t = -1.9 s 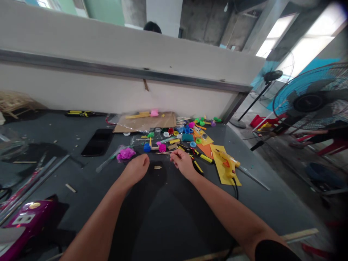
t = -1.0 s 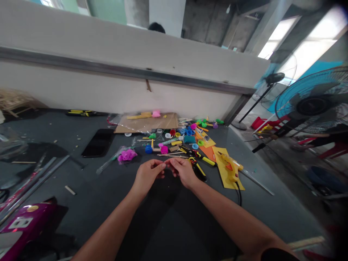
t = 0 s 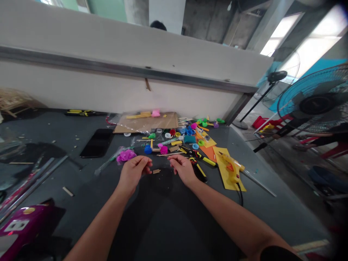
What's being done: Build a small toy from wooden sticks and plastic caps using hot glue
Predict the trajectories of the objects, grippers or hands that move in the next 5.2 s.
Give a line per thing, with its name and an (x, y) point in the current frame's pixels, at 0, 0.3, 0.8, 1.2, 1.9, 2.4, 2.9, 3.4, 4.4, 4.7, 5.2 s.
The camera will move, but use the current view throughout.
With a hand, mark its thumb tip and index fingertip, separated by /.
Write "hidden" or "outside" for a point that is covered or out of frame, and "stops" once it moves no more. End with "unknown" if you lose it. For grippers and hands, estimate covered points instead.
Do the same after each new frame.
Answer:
small flat wooden stick piece: (157, 171) (156, 171) (158, 172) (164, 163) (161, 164) (161, 164) (162, 162) (161, 163) (164, 164) stops
left hand: (148, 158)/(148, 162) (143, 158)/(141, 157) (107, 149)/(108, 164) (150, 167)/(153, 163) (159, 164)/(159, 168) (161, 164)/(160, 170) (159, 162)/(160, 168) (158, 164)/(158, 173) (160, 162)/(161, 169) stops
right hand: (171, 160)/(168, 160) (158, 175)/(156, 168) (162, 172)/(160, 171) (168, 166)/(166, 162) (164, 167)/(162, 160) (164, 166)/(162, 162) (166, 165)/(164, 161) (164, 165)/(164, 163) stops

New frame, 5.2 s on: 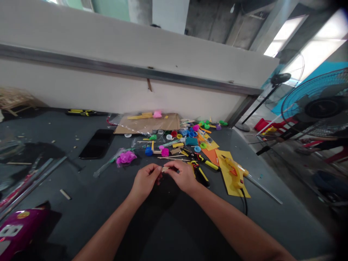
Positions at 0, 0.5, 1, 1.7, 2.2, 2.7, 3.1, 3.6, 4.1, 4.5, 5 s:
small flat wooden stick piece: (165, 169) (164, 169) (167, 162) (164, 164) (165, 170) (167, 170) (169, 166) (174, 161) (171, 164) (168, 168) (168, 167)
left hand: (163, 167)/(162, 174) (163, 167)/(162, 174) (161, 165)/(162, 171) (164, 166)/(164, 165) (166, 170)/(167, 171) (162, 168)/(164, 170) (160, 165)/(155, 179) (143, 158)/(141, 159) (163, 170)/(164, 165) (166, 169)/(166, 171) (166, 170)/(166, 171)
right hand: (165, 170)/(164, 167) (166, 170)/(164, 167) (169, 164)/(167, 163) (166, 166)/(162, 169) (166, 167)/(163, 166) (169, 166)/(168, 164) (172, 163)/(171, 161) (177, 159)/(177, 158) (174, 164)/(174, 160) (170, 167)/(170, 163) (170, 166)/(170, 163)

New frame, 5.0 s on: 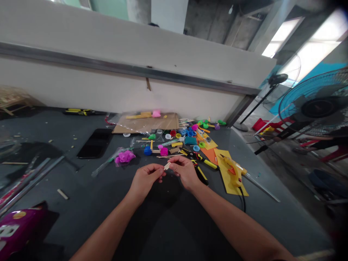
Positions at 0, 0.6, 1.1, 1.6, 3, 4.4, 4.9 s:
small flat wooden stick piece: (167, 166) (167, 166) (162, 165) (160, 161) (159, 164) (163, 164) (162, 165)
yellow hot glue gun: (234, 169) (234, 169) (234, 169) (234, 169) (203, 155) (195, 167) (194, 167)
left hand: (165, 169)/(165, 170) (166, 168)/(166, 173) (162, 166)/(161, 170) (160, 164)/(159, 167) (157, 166)/(157, 166) (160, 166)/(159, 166) (160, 166)/(160, 166)
right hand: (169, 165)/(169, 162) (168, 166)/(168, 163) (195, 146)/(190, 146) (249, 153)/(249, 166) (200, 166)/(195, 162) (189, 174)/(188, 177) (189, 174)/(188, 178)

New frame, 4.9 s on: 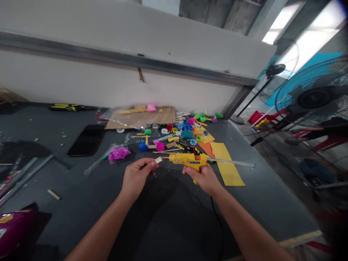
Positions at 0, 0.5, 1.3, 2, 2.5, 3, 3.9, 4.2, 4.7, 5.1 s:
right hand: (186, 169)/(185, 173) (183, 169)/(179, 166) (181, 170)/(177, 166) stops

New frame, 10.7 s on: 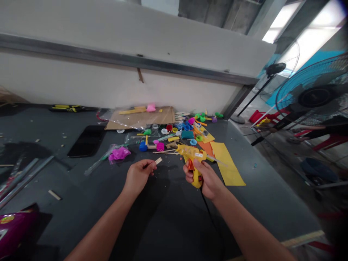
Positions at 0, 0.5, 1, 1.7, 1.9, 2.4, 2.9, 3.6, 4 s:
small flat wooden stick piece: (158, 161) (142, 151) (150, 157) (161, 165) (160, 164) (151, 157) (148, 157) (160, 154) (159, 155)
yellow hot glue gun: (194, 157) (230, 145) (257, 159) (233, 167) (234, 164) stops
left hand: (155, 163)/(156, 165) (143, 155)/(143, 155) (149, 162)/(148, 159) (161, 167)/(163, 170) (161, 168)/(161, 172) (153, 162)/(154, 164) (152, 164)/(153, 165) (156, 166)/(160, 168) (157, 163)/(156, 161)
right hand: (193, 160)/(188, 166) (235, 154)/(227, 145) (254, 164)/(252, 160) (229, 157)/(231, 160) (194, 161)/(189, 157) (210, 130)/(202, 143) (154, 163)/(150, 158) (161, 156)/(163, 156) (161, 157)/(163, 157)

